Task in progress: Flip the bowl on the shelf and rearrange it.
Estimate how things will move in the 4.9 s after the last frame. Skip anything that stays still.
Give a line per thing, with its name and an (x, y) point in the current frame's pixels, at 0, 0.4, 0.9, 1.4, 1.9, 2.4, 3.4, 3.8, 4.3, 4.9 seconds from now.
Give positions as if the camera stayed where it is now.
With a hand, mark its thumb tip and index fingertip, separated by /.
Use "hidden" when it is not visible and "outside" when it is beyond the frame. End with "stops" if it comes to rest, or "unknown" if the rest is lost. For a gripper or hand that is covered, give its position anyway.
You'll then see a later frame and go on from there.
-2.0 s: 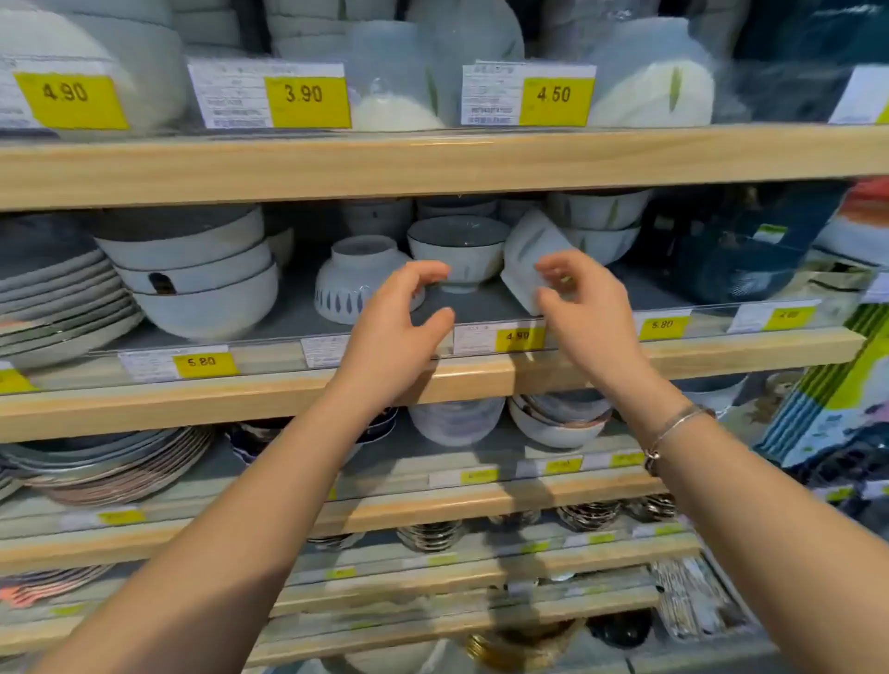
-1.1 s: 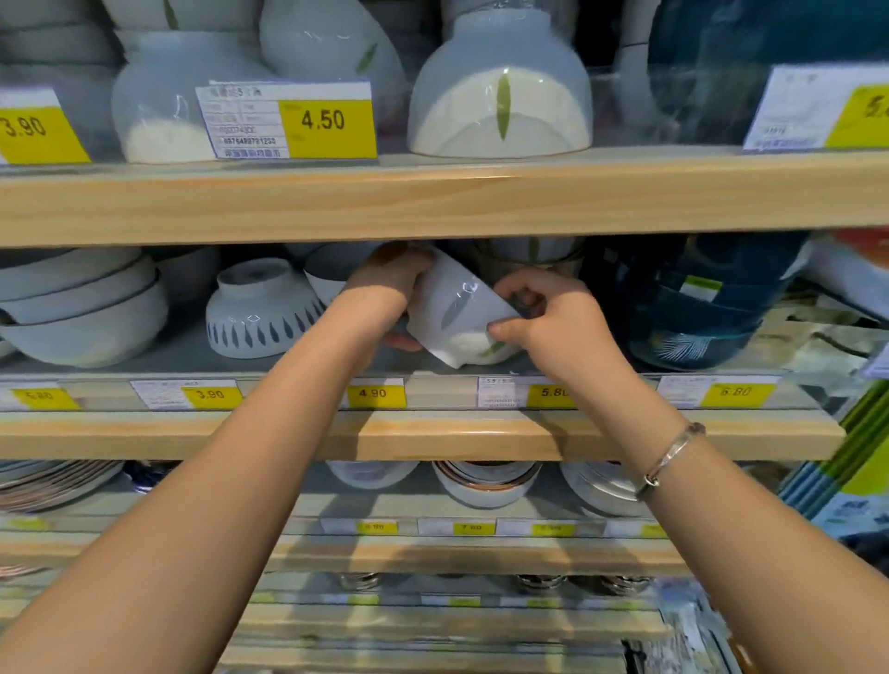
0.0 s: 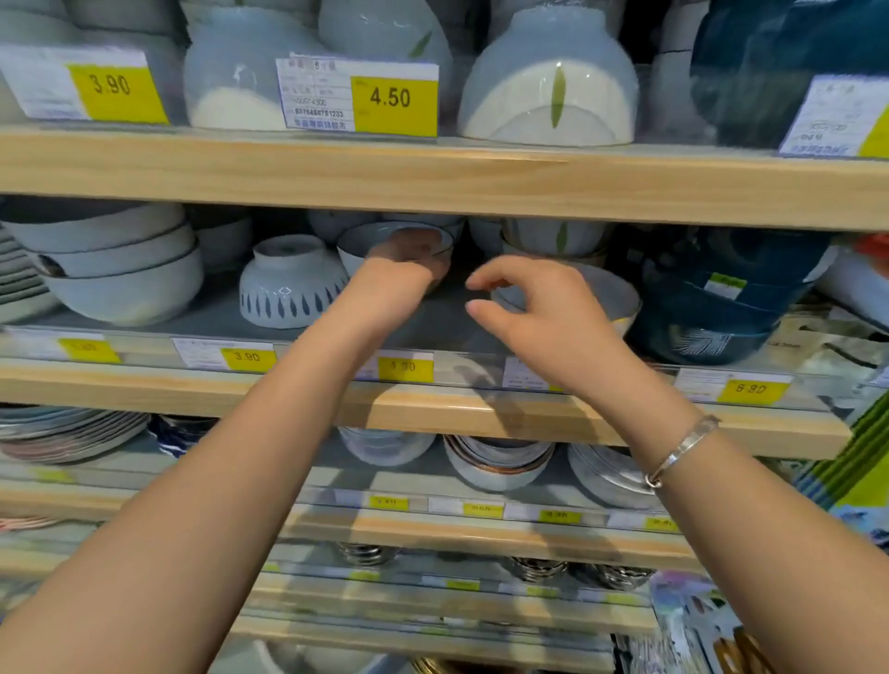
bowl with blue teardrop pattern: (292, 283) (292, 283) (276, 289) (264, 299) (244, 295) (233, 269) (178, 285) (169, 283) (135, 270) (135, 270)
dark-rimmed bowl with leaf pattern: (375, 247) (375, 247) (375, 247) (375, 247) (375, 247) (375, 247) (375, 247) (375, 247) (375, 259) (387, 283)
left hand: (447, 260)/(442, 235) (253, 253)/(260, 227) (248, 281)/(264, 249) (244, 268)/(242, 273) (235, 259)/(248, 278) (240, 280)/(243, 271) (220, 276)/(238, 273) (240, 274)/(236, 259) (289, 294)/(298, 261) (368, 296)/(386, 280)
right hand: (468, 298)/(461, 282) (294, 274)/(302, 245) (264, 286)/(279, 261) (272, 262)/(313, 293) (279, 270)/(287, 275) (264, 295)/(291, 272) (245, 310)/(270, 268) (257, 319)/(266, 273) (374, 281)/(400, 249) (396, 303)/(425, 287)

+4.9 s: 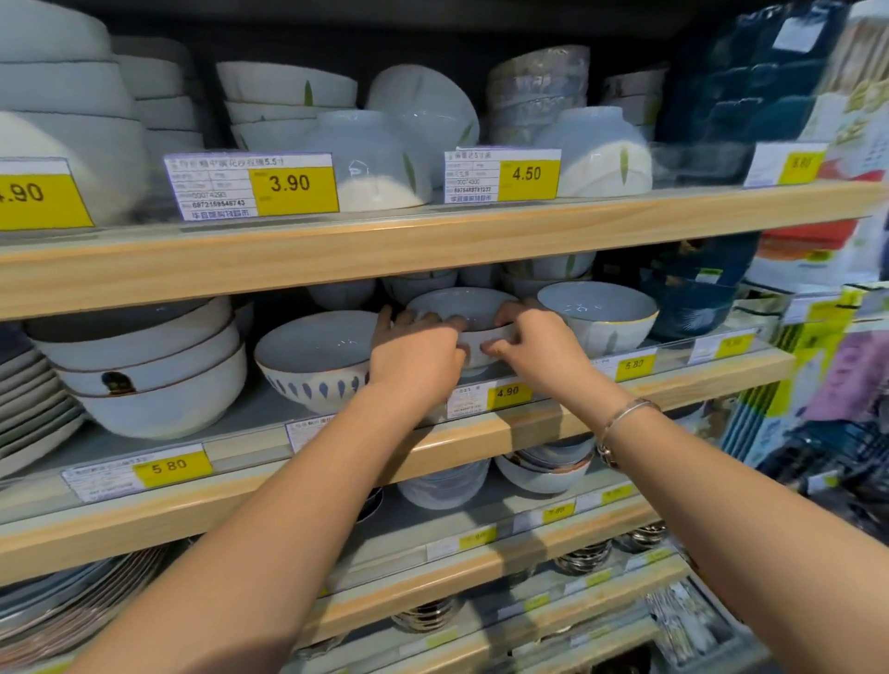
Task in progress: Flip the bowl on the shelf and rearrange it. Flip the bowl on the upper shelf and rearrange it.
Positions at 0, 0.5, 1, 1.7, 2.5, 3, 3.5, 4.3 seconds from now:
white bowl with green leaf: (361, 161) (361, 161) (361, 161) (361, 161) (360, 168) (349, 162) (322, 105) (304, 96)
left hand: (462, 339)/(460, 324) (477, 342)/(472, 339) (483, 171)/(477, 195) (341, 107)/(308, 141) (358, 107)/(324, 164) (334, 91)/(309, 139) (306, 55)/(301, 69) (269, 41)/(277, 58)
right hand: (482, 340)/(494, 323) (490, 347)/(501, 329) (477, 130)/(482, 160) (345, 88)/(373, 149) (356, 108)/(364, 146) (354, 97)/(350, 131) (333, 97)/(353, 61) (357, 59)/(341, 65)

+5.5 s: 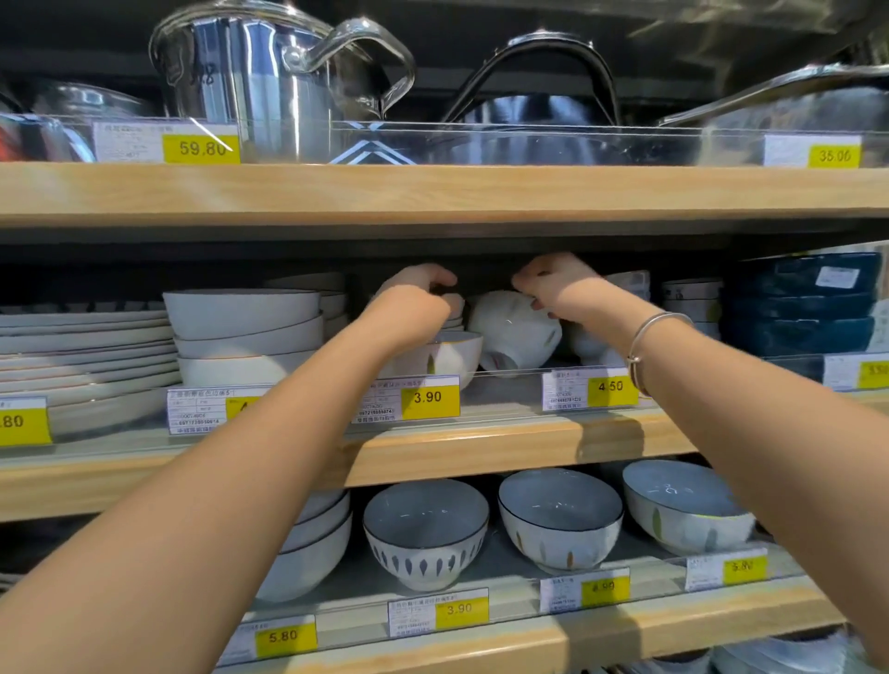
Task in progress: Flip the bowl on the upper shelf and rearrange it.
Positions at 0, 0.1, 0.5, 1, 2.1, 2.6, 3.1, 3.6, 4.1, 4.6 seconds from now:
white bowl with green leaf: (600, 347) (600, 347) (600, 347) (680, 365) (694, 319) (737, 305) (777, 325) (801, 347) (829, 348) (829, 348)
left hand: (456, 296)/(456, 274) (492, 290)/(493, 270) (639, 328)/(614, 314) (690, 329)/(627, 359) (649, 301)/(581, 286) (638, 261)/(645, 298) (646, 308)/(645, 306) (637, 338)/(645, 342) (629, 299)/(595, 282) (495, 323)/(480, 304)
right hand: (511, 276)/(514, 286) (552, 281)/(556, 291) (634, 315)/(640, 325) (649, 308)/(629, 344) (656, 300)/(645, 297) (654, 345)/(663, 259) (692, 296)/(695, 300) (691, 319)/(688, 329) (627, 280)/(624, 269) (522, 309)/(529, 301)

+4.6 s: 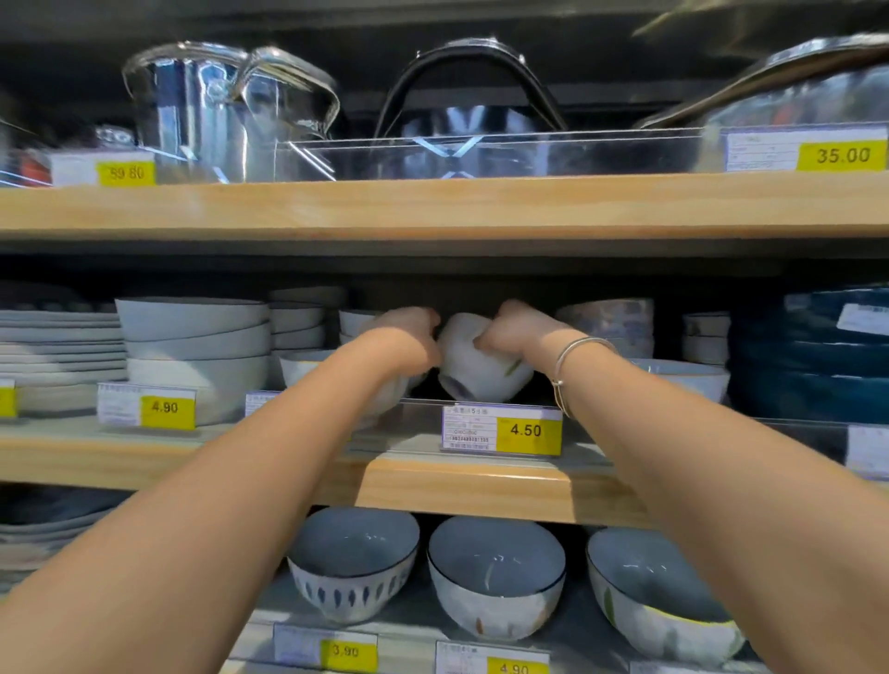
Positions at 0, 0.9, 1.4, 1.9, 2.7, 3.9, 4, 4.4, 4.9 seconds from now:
white bowl with green leaf: (317, 375) (317, 375) (317, 375) (317, 375) (354, 334) (484, 330) (486, 335) (487, 345) (496, 351)
white bowl with green leaf: (482, 359) (500, 384) (501, 390) (483, 388) stops
left hand: (439, 347)/(438, 325) (473, 377)/(462, 359) (457, 363)/(463, 366) (349, 342)/(317, 308) (347, 346)/(291, 289) (485, 324)/(455, 321) (501, 330)/(459, 331) (498, 359)/(463, 355) (510, 351)/(453, 301)
right hand: (473, 333)/(493, 326) (520, 392)/(524, 375) (532, 386)/(504, 386) (373, 331)/(392, 324) (345, 327)/(384, 283) (469, 314)/(500, 312) (480, 326)/(506, 321) (481, 355)/(496, 349) (500, 342)/(519, 326)

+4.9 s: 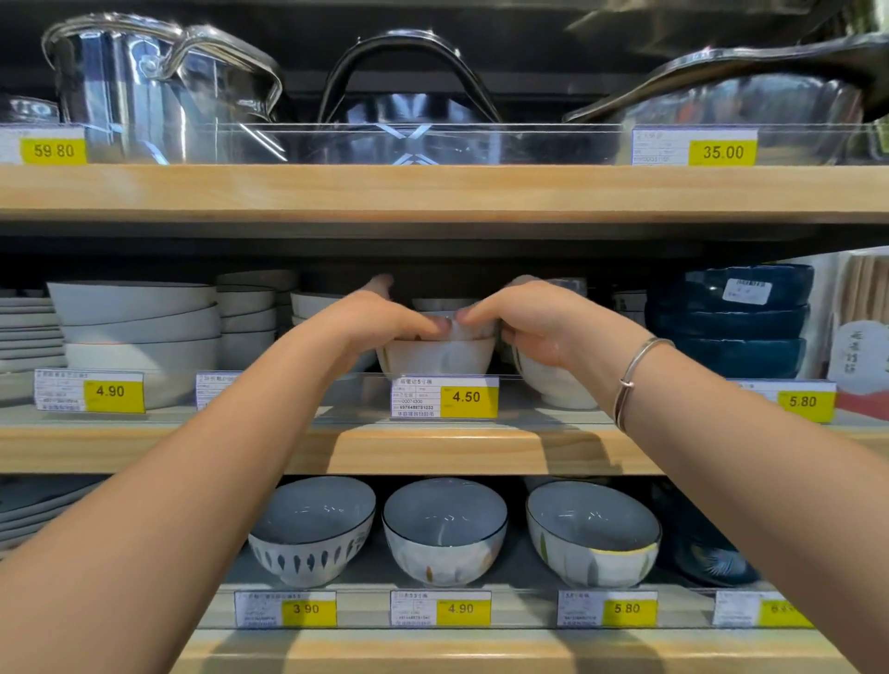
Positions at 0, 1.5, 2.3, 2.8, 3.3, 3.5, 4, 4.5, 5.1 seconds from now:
white bowl with green leaf: (442, 328) (420, 328) (471, 329) (469, 328) (441, 334) (441, 334) (441, 334) (449, 333) (563, 331)
white bowl with green leaf: (553, 381) (573, 304) (525, 288) (498, 283) (449, 291) (438, 302) (437, 310) (449, 310) (564, 308)
white bowl with green leaf: (439, 360) (439, 360) (464, 357) (458, 356) (439, 359) (439, 359) (439, 359) (449, 361) (561, 372)
left hand: (453, 327)/(402, 282) (581, 279)/(501, 269) (469, 328)/(480, 320) (471, 327)/(469, 322) (448, 294)/(415, 294) (436, 304)/(395, 304) (435, 312)/(384, 284) (448, 337)/(417, 312) (563, 340)/(522, 305)
right hand: (444, 318)/(464, 304) (597, 257)/(602, 274) (559, 251)/(558, 263) (528, 248)/(527, 258) (480, 262)/(483, 288) (464, 280)/(468, 296) (455, 292)/(454, 306) (454, 342)/(464, 325) (579, 337)/(591, 303)

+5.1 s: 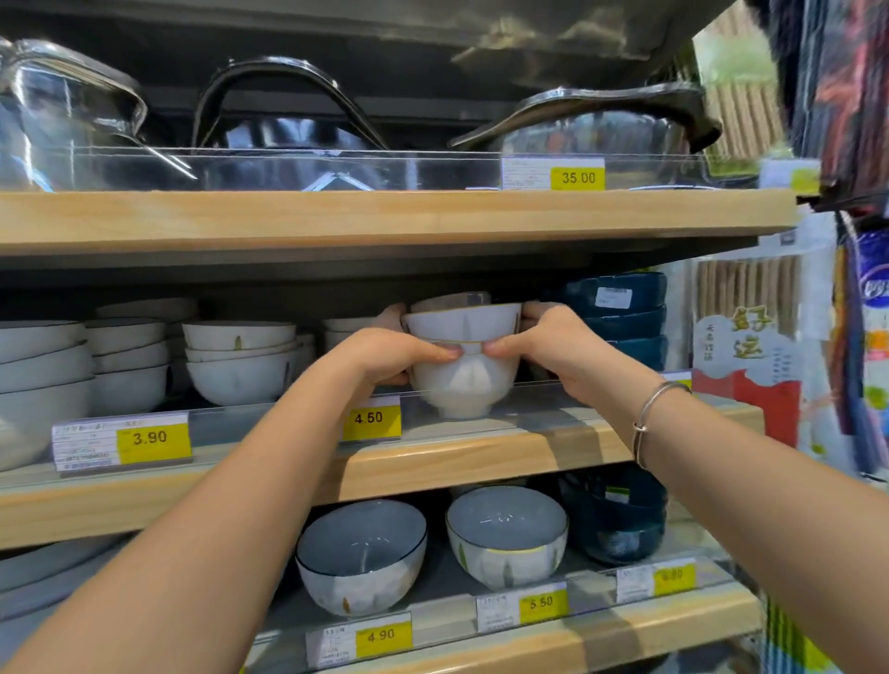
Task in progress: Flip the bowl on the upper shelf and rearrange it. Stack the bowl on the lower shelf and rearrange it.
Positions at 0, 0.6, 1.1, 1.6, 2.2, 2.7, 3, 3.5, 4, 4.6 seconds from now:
yellow-rimmed bowl with leaf pattern: (507, 535) (507, 535) (507, 535) (507, 535) (507, 535) (507, 535) (511, 538) (509, 536) (492, 507) (433, 501)
white bowl with green leaf: (464, 345) (477, 340) stops
white bowl with green leaf: (463, 322) (474, 316) stops
left hand: (462, 353)/(426, 321) (480, 349)/(456, 334) (480, 328)/(437, 314) (470, 344)/(430, 317) (459, 319)/(446, 288) (504, 546)/(502, 515) (502, 555)/(462, 508) (533, 559)/(460, 483) (507, 528)/(437, 481) (431, 515)/(375, 487)
right hand: (476, 349)/(490, 316) (498, 330)/(531, 280) (504, 318)/(519, 292) (501, 328)/(518, 293) (516, 331)/(520, 323) (523, 522)/(519, 508) (508, 548)/(540, 510) (531, 534)/(547, 523) (500, 524)/(529, 495) (456, 517)/(470, 474)

